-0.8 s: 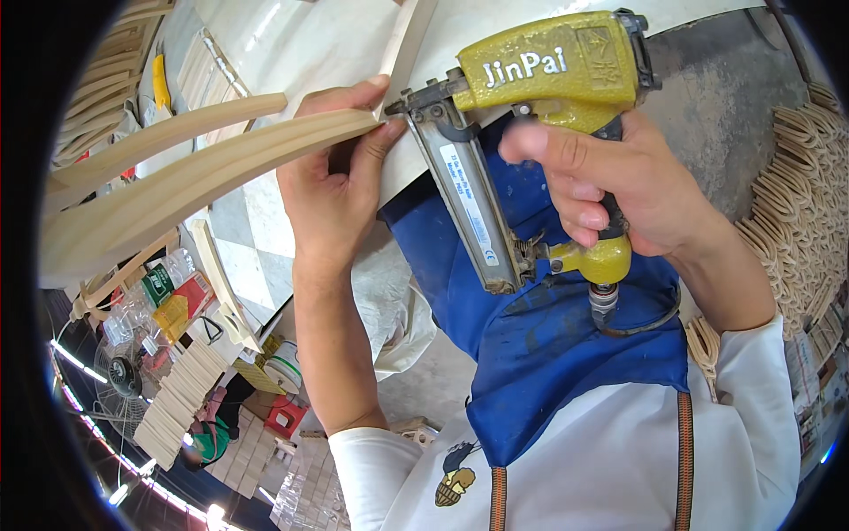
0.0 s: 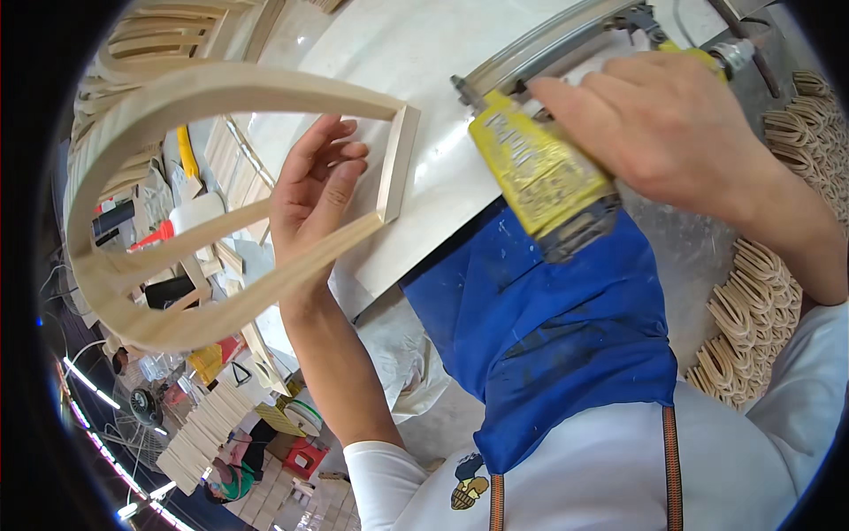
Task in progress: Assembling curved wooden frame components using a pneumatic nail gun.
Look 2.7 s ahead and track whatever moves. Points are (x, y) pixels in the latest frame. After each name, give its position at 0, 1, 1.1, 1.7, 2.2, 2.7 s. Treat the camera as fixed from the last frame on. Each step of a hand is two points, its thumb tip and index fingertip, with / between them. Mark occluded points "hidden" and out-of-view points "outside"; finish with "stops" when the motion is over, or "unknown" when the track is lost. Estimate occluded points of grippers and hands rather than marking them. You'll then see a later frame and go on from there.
yellow pneumatic nail gun: (544, 139) (510, 161) (511, 163) (521, 169) (517, 166) (520, 174)
curved wooden frame assembly: (199, 90) (249, 168) (249, 171) (250, 168) (248, 167) hidden
left hand: (354, 165)/(340, 119) (414, 151)/(393, 93) (413, 153)/(391, 94) stops
right hand: (583, 117)/(561, 86) (532, 139)/(514, 115) (535, 141)/(518, 119) (542, 147)/(525, 128) (534, 144)/(523, 125) (536, 152)/(525, 133)

